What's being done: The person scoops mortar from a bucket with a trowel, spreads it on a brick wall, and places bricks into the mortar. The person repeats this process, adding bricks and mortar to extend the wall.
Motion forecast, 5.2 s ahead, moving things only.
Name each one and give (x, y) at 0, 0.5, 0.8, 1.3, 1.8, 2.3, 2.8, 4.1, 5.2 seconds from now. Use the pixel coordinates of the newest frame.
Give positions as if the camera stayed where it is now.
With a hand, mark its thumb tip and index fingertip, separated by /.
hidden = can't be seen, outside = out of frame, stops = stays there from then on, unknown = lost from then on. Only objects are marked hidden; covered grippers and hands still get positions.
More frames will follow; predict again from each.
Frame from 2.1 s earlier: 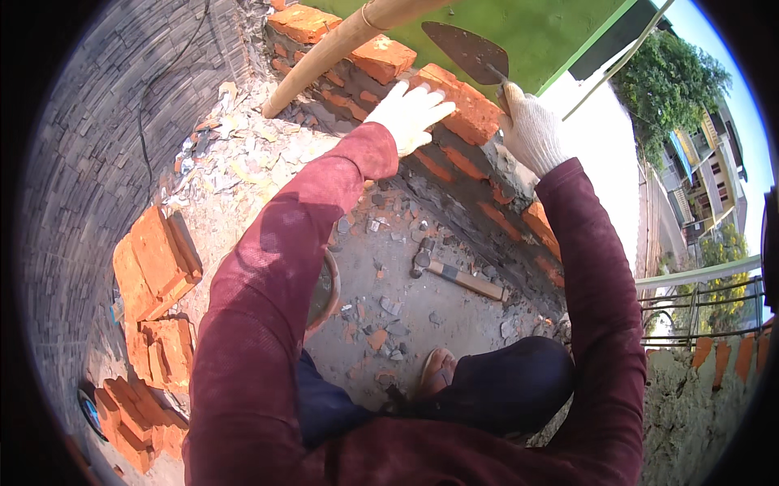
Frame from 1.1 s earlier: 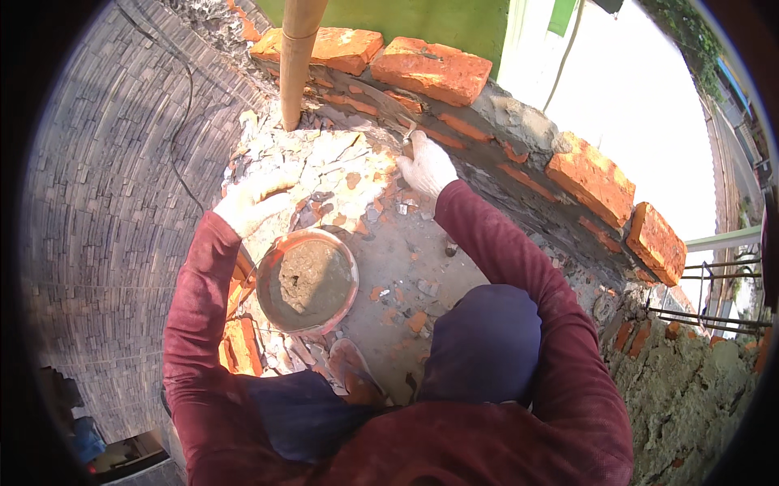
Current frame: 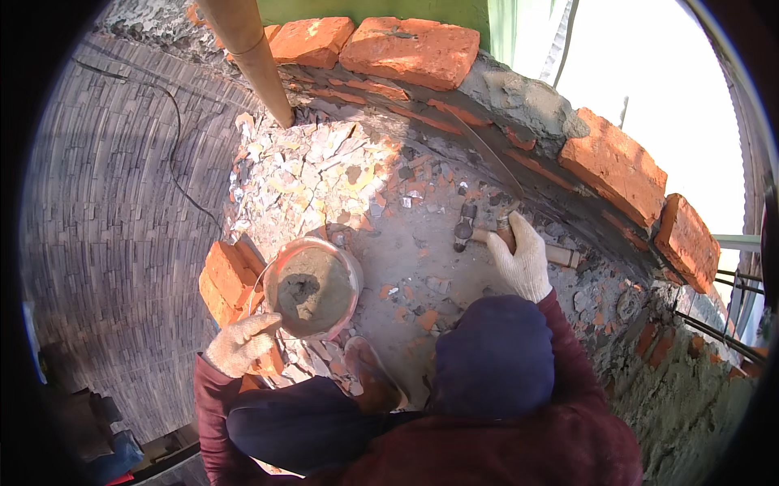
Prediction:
metal trowel with wooden handle: (497, 176) (530, 210) (467, 196) (517, 223) (618, 265) (463, 232) (438, 231) (438, 275) (626, 170)
orange mortar bucket: (313, 289) (313, 289) (313, 289) (313, 289) (306, 299) (320, 306) (392, 277) stops
hammer with wooden handle: (497, 239) (497, 239) (497, 239) (507, 243) (520, 265) (535, 289) (550, 317) stops
left hand: (270, 341)/(275, 320) (245, 278)/(239, 266) (251, 292)/(264, 285) (258, 291)/(273, 289) (218, 288)/(242, 296) (217, 261)/(270, 258) (322, 269)/(327, 278) (301, 286)/(296, 282) (316, 317)/(308, 292)
right hand: (490, 231)/(503, 221) (535, 275)/(547, 256) (528, 247)/(533, 228) (539, 269)/(549, 260) (595, 323)/(604, 323) (543, 288)/(548, 260) (502, 270)/(482, 241) (501, 304)/(486, 283) (666, 226)/(669, 239)

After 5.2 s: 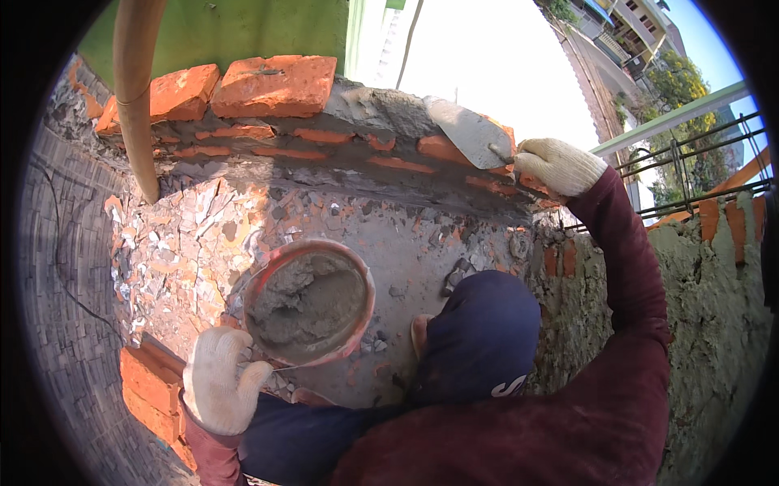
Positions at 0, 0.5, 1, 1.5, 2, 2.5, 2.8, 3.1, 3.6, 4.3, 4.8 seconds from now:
metal trowel with wooden handle: (477, 137) (467, 136) (517, 161) (300, 242) (308, 247) (349, 282) (357, 290) (348, 295) (507, 122) (518, 156) (515, 158)
orange mortar bucket: (309, 303) (305, 305) (305, 305) (305, 305) (308, 305) (319, 296) (325, 294) (321, 292) (314, 298) stops
left hand: (262, 370)/(245, 346) (268, 380)/(253, 358) (205, 346)/(193, 316) (203, 318)/(210, 296) (251, 322)/(271, 316) (275, 329)/(280, 300) (281, 331)/(283, 298) (252, 327)/(271, 301) (175, 306)/(182, 284) (232, 331)/(225, 300) (234, 325)/(227, 300)
right hand: (525, 163)/(531, 173) (516, 155)/(521, 153) (567, 190)/(576, 199) (365, 238)/(351, 224) (378, 245)/(363, 233) (404, 286)/(400, 283) (409, 304)/(395, 301) (424, 305)/(411, 301) (555, 186)/(555, 174) (555, 187)/(559, 192) (548, 189)/(555, 195)

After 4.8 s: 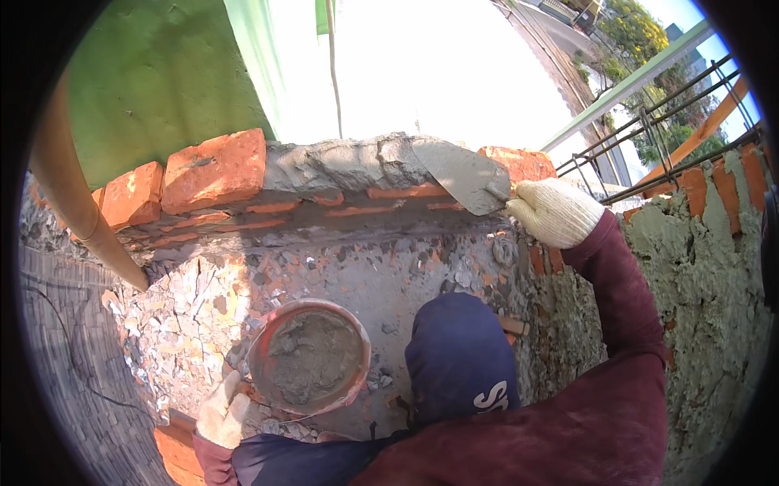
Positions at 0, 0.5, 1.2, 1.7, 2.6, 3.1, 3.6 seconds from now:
metal trowel with wooden handle: (471, 177) (507, 191) (338, 287) (356, 335) (493, 143) (541, 174) (523, 185)
orange mortar bucket: (309, 357) (309, 357) (322, 351) (328, 356) (308, 360) stops
left hand: (245, 398)/(234, 374) (245, 389)/(258, 378) (268, 368)/(280, 363) (281, 371)/(293, 362) (207, 359)/(220, 358) (188, 360)/(194, 347) (286, 412)/(279, 378)
right hand: (512, 204)/(523, 205) (562, 250)/(560, 228) (399, 279)/(389, 270) (398, 335)/(395, 327) (546, 191)/(545, 177) (560, 206)/(558, 212) (550, 205)/(546, 212)

